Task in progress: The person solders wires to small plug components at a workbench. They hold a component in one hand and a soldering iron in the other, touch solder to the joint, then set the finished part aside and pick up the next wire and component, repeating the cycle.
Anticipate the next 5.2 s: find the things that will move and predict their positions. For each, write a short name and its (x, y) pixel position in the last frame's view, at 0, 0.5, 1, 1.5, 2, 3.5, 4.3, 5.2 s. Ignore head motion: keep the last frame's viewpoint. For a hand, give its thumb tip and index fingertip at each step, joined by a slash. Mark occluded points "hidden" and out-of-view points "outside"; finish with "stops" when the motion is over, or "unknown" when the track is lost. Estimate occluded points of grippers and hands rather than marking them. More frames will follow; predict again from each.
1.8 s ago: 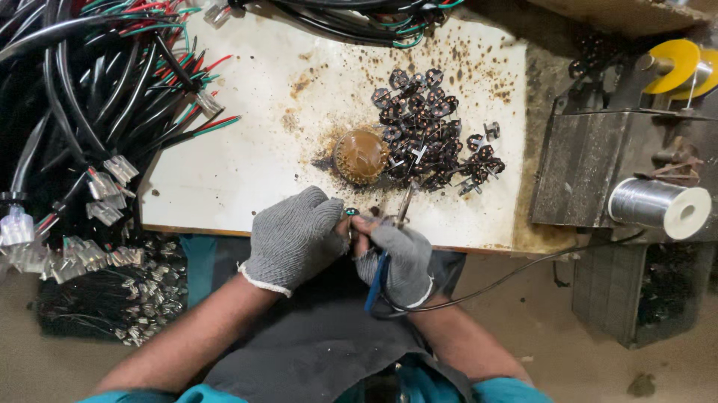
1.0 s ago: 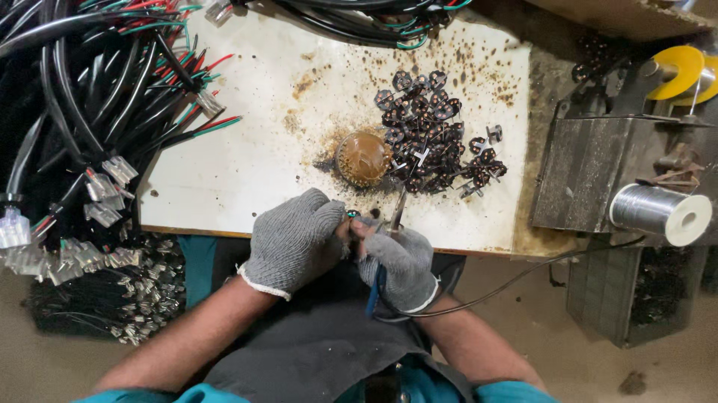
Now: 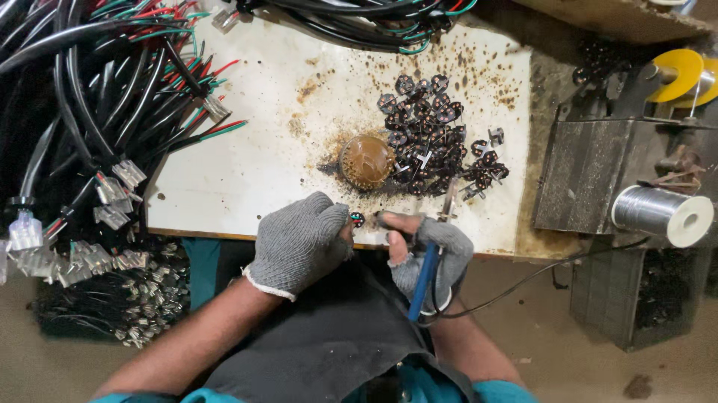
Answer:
blue-handled soldering iron: (433, 249) (447, 222) (428, 245) (418, 244) (396, 241) (408, 242) (407, 246) (404, 238)
right hand: (393, 227)/(391, 216) (420, 195)/(427, 190) (404, 224)/(403, 224) (380, 233)/(386, 227) (374, 228)/(381, 214) (372, 224)/(383, 217) (351, 240)/(366, 219) (385, 223)/(391, 219)

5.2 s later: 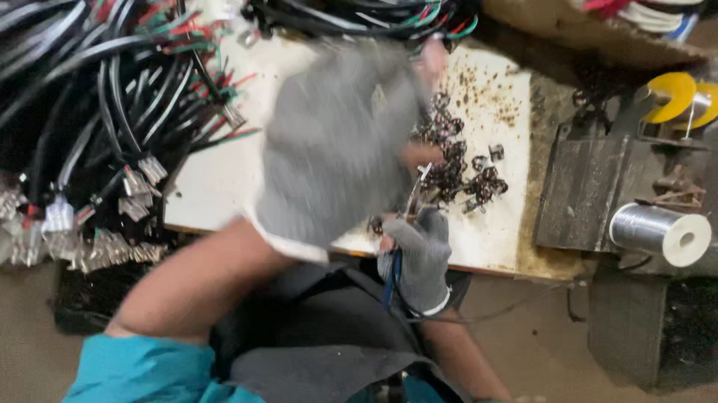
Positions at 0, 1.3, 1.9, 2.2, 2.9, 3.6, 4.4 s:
blue-handled soldering iron: (401, 243) (454, 268) (429, 263) (433, 269) (433, 267) (429, 265) (426, 262)
black cable with red and green wires: hidden (356, 253) (362, 254) (354, 255) (341, 264) stops
right hand: (382, 228)/(389, 224) (394, 250)/(401, 242) (378, 258)/(381, 252) (375, 259)/(383, 256) (378, 265)/(391, 259) (371, 263)/(385, 259) (373, 260)/(415, 240)

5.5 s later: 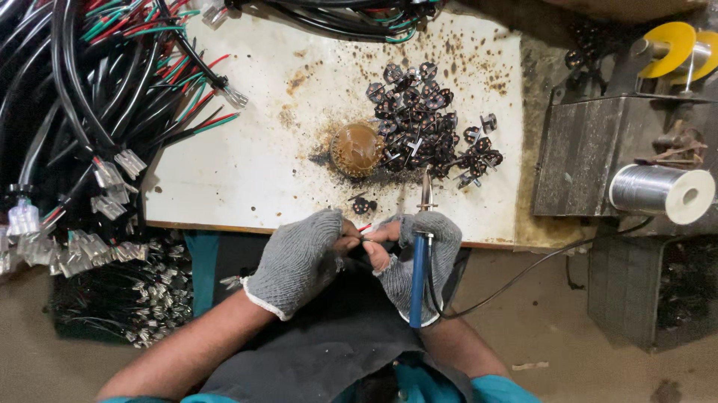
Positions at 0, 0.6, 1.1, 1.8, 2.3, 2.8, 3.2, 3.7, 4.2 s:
blue-handled soldering iron: (422, 244) (431, 240) (439, 250) (450, 246) (404, 228) (397, 224) (458, 246) (429, 269) (425, 281)
black cable with red and green wires: (352, 238) (328, 249) (333, 255) (318, 250) (93, 67) stops
black cable with red and green wires: hidden hidden hidden hidden hidden (9, 20) (328, 255) (347, 269) (339, 270)
left hand: (346, 253)/(348, 239) (347, 259)/(339, 234) (340, 272)/(335, 257) (296, 273)/(306, 250) (53, 109)/outside (61, 82)/(13, 45) (295, 280)/(304, 265) (346, 270)/(341, 263) (343, 275)/(342, 267)
right hand: (359, 244)/(376, 239) (377, 246)/(425, 212) (388, 265)/(431, 232) (395, 238)/(448, 226) (369, 213)/(391, 208) (362, 217)/(379, 210) (394, 246)/(415, 225) (363, 264)/(374, 259) (355, 270)/(373, 269)

